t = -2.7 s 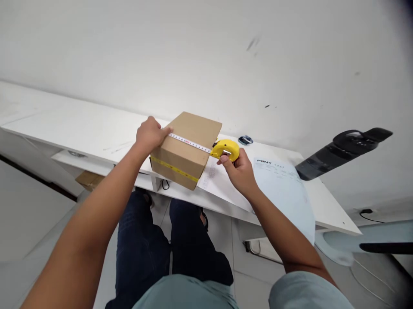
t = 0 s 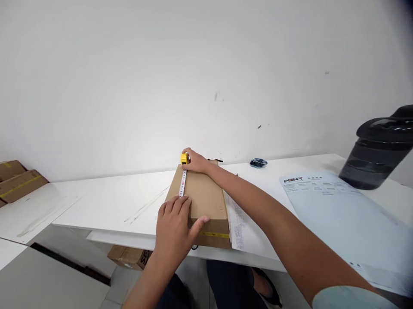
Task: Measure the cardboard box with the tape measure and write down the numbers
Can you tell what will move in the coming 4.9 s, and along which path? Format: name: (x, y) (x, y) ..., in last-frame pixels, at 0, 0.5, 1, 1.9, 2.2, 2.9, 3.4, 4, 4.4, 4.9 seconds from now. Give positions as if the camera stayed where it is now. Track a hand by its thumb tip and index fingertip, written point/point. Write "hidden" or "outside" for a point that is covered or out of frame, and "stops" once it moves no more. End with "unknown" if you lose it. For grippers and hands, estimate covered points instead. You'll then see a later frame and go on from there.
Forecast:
yellow tape measure: (185, 158) (190, 154) (192, 153) (194, 152) (194, 151) (195, 152) (196, 153) (196, 153) (198, 153) (199, 147)
left hand: (202, 216)/(192, 199) (214, 228)/(200, 188) (216, 234)/(207, 192) (214, 228)/(201, 182) (213, 226)/(198, 177) (212, 226)/(200, 182) (215, 225)/(207, 202) (211, 224)/(209, 210) (221, 230)/(208, 205) (229, 228)/(195, 200)
right hand: (181, 167)/(181, 154) (187, 160)/(188, 147) (190, 160)/(191, 147) (190, 158)/(191, 146) (190, 158)/(191, 145) (192, 159)/(192, 146) (192, 159)/(193, 146) (192, 159)/(192, 146) (193, 159)/(195, 147) (193, 152)/(198, 140)

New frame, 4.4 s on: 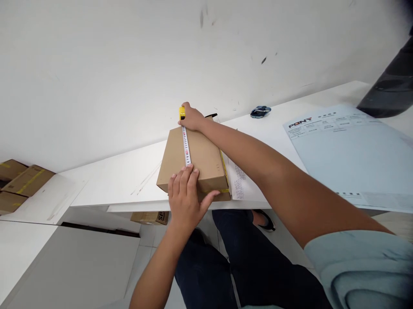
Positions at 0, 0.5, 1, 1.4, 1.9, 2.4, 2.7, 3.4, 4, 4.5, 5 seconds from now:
cardboard box with yellow tape: (195, 163) (195, 163) (187, 170) (160, 174) (149, 182) (156, 181) (154, 184) (154, 179) stops
yellow tape measure: (183, 112) (185, 106) (208, 92) (221, 148) (195, 148) (188, 130) (192, 136) (195, 164) (196, 158) stops
left hand: (216, 189)/(199, 169) (223, 186)/(182, 167) (207, 195)/(196, 180) (166, 198)/(141, 197) (133, 210)/(122, 208) (139, 212)/(139, 205) (142, 203)/(120, 191) (151, 188)/(130, 175) (132, 192)/(127, 183) (130, 196)/(133, 194) (129, 199)/(132, 198)
right hand: (181, 123)/(181, 107) (178, 113)/(182, 98) (196, 96)/(208, 90) (210, 132)/(227, 142) (185, 153)/(200, 146) (178, 140)/(194, 128) (177, 128)/(192, 124) (164, 145)/(181, 152) (165, 155)/(187, 150) (164, 157)/(186, 149) (162, 159)/(185, 151)

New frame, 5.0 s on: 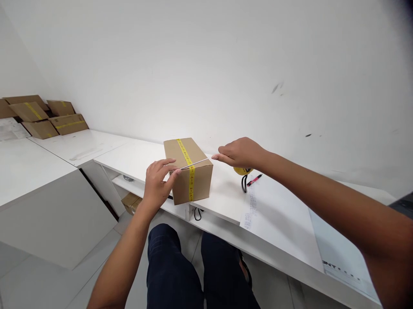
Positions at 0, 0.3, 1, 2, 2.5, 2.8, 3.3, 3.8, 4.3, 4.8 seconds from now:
yellow tape measure: (243, 169) (244, 168) (225, 178) (288, 182) (274, 210) (278, 226) (286, 218) (278, 216) (265, 219) (242, 230)
left hand: (178, 170)/(178, 171) (177, 170)/(177, 170) (233, 9)/(207, 26) (153, 141)/(153, 135) (194, 184)/(202, 183) (221, 208)/(219, 202) (191, 200)/(196, 199) (183, 200)/(194, 199) (191, 205)/(196, 207) (221, 221)/(222, 212)
right hand: (211, 157)/(229, 161) (211, 158)/(227, 162) (221, 146)/(224, 149) (288, 166)/(275, 165) (270, 209)/(260, 191) (282, 230)/(265, 205) (277, 221)/(267, 199) (269, 217)/(262, 200) (254, 225)/(250, 204) (241, 215)/(231, 212)

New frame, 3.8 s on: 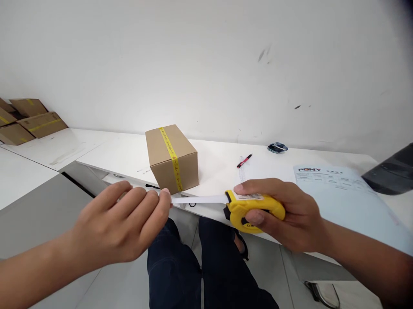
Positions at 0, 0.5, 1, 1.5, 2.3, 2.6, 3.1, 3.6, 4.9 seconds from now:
yellow tape measure: (254, 212) (244, 213) (226, 222) (229, 232) (230, 242) (230, 245) (230, 247) (232, 246) (222, 157)
left hand: (152, 205)/(166, 201) (166, 207)/(171, 208) (204, 215)/(205, 206) (205, 214)/(201, 221) (222, 261)/(220, 237) (225, 257)/(223, 241) (229, 269)/(224, 249) (237, 265)/(227, 258) (144, 191)/(144, 203)
right hand: (245, 214)/(236, 197) (234, 220)/(229, 198) (224, 206)/(217, 203) (226, 216)/(219, 217) (232, 227)/(226, 226) (234, 235)/(227, 230) (237, 232)/(230, 232) (240, 230)/(229, 229) (215, 155)/(220, 153)

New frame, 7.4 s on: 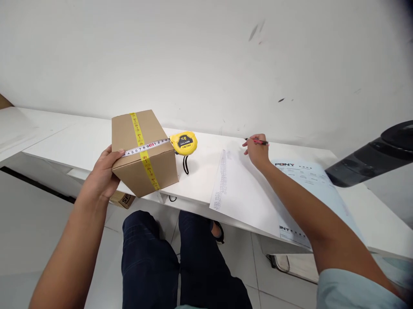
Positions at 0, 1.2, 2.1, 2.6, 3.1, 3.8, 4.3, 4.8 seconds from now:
cardboard box with yellow tape: (144, 152) (162, 135) (159, 135) (160, 135) (159, 136) (153, 142) stops
yellow tape measure: (184, 142) (184, 147) (176, 142) (182, 146) (181, 144) (177, 155) (195, 161) (215, 149)
red and black pen: (257, 142) (247, 149) (245, 149) (246, 149) (246, 149) (228, 158) (223, 162) (222, 164)
left hand: (130, 151)/(127, 143) (145, 130)/(149, 131) (139, 129)/(140, 134) (143, 129)/(143, 135) (139, 128)/(136, 140) (136, 109)/(124, 119) (174, 100)/(149, 97) (211, 42)/(186, 53)
right hand: (247, 139)/(248, 140) (233, 149)/(240, 155) (235, 150)/(243, 155) (235, 149)/(242, 155) (236, 149)/(244, 155) (233, 153)/(227, 148) (232, 155)/(224, 151) (209, 154)/(216, 130)

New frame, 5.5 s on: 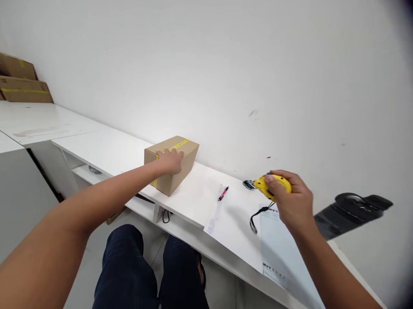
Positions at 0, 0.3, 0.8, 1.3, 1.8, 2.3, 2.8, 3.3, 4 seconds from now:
cardboard box with yellow tape: (172, 164) (171, 166) (175, 174) stops
yellow tape measure: (272, 186) (245, 182) (215, 179) (206, 185) (223, 175) (213, 176) (215, 174) (210, 185) (211, 181)
left hand: (183, 170)/(182, 156) (175, 161)/(175, 152) (162, 162)/(163, 163) (190, 191)/(196, 184) (145, 154)/(151, 153) (161, 167)/(164, 163) (164, 171)/(165, 162) stops
right hand: (265, 175)/(268, 173) (238, 173)/(240, 168) (210, 172)/(211, 166) (199, 176)/(201, 170) (215, 173)/(216, 168) (207, 174)/(204, 169) (225, 163)/(216, 160) (216, 193)/(220, 173) (206, 188)/(209, 173)

